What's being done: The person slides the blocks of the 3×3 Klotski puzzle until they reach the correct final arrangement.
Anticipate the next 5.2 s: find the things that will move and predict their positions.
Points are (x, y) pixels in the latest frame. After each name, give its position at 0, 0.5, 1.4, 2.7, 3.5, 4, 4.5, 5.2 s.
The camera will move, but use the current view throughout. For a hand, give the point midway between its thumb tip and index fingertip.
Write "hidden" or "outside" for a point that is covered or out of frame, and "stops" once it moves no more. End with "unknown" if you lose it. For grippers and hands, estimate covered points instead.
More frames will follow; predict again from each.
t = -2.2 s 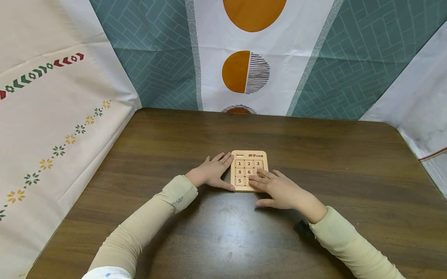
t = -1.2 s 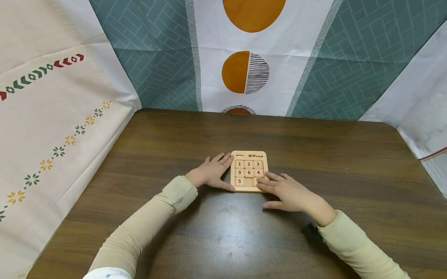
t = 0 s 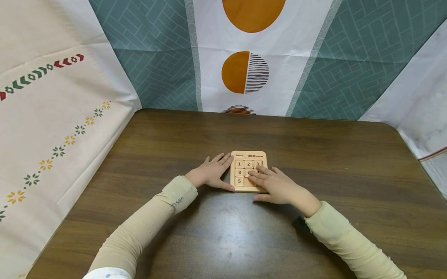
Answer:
wooden number 4 tile: (258, 172) (258, 172) (258, 172) (248, 173) stops

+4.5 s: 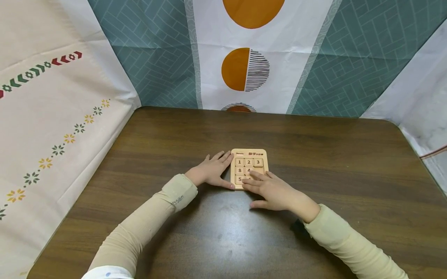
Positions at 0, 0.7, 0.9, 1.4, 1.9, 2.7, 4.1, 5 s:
wooden number 7 tile: hidden hidden (259, 180) (259, 172) stops
wooden number 5 tile: (240, 179) (240, 179) (240, 179) (240, 179) (240, 179) (240, 179) (249, 180) (249, 182)
right hand: (243, 196) (252, 192) (258, 192) (258, 185) (249, 190) (258, 192) (251, 193) (240, 184)

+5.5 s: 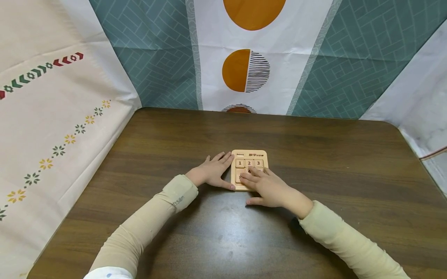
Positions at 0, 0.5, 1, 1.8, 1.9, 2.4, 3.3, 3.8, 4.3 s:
wooden number 6 tile: hidden hidden hidden hidden hidden hidden (259, 181) (251, 181) (250, 181)
wooden number 5 tile: (250, 182) (250, 182) (250, 182) (250, 182) (250, 182) (250, 179) (249, 172) stops
right hand: (240, 191) (242, 193) (250, 184) (242, 185) (243, 185) (249, 189) (259, 189) (251, 191) (257, 184)

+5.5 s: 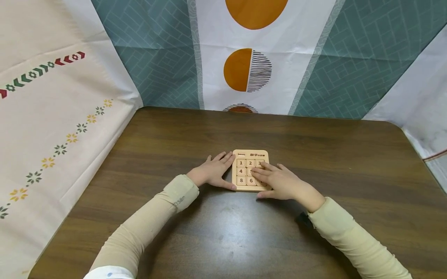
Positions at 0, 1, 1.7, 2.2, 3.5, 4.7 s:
wooden number 6 tile: (251, 181) (251, 178) (251, 170) stops
wooden number 5 tile: (251, 171) (260, 170) (260, 170) (260, 170) (262, 171) (262, 179)
right hand: (252, 185) (254, 192) (253, 183) (261, 184) (259, 184) (261, 182)

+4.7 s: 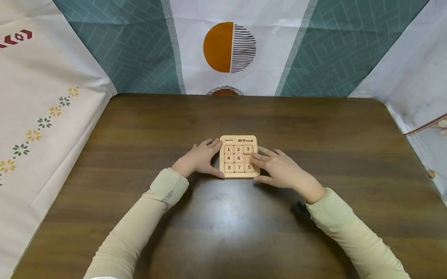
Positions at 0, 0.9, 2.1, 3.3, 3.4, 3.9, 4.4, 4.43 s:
wooden number 6 tile: (239, 158) (248, 158) stops
wooden number 5 tile: (249, 167) (249, 167) (249, 167) hidden hidden (248, 167) (239, 167) (239, 167)

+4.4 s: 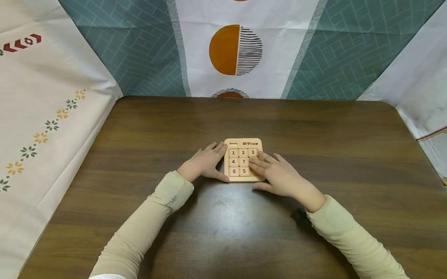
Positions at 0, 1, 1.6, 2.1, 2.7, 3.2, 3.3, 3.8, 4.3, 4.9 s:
wooden number 7 tile: (244, 161) (244, 161) (251, 162) stops
wooden number 6 tile: (254, 161) (255, 171) (255, 171) (255, 171) (255, 171) (255, 171) hidden hidden hidden hidden
wooden number 5 tile: (244, 171) (244, 171) (244, 171) (244, 172) (243, 162) stops
wooden number 8 tile: (234, 171) (234, 171) (234, 171) (234, 171) (234, 171) (234, 171) (234, 171) (240, 172) (244, 172) (244, 171)
right hand: (248, 177) (251, 175) (251, 177) (248, 183) (246, 175) (254, 184) (244, 185) (244, 187) (249, 186) (248, 186)

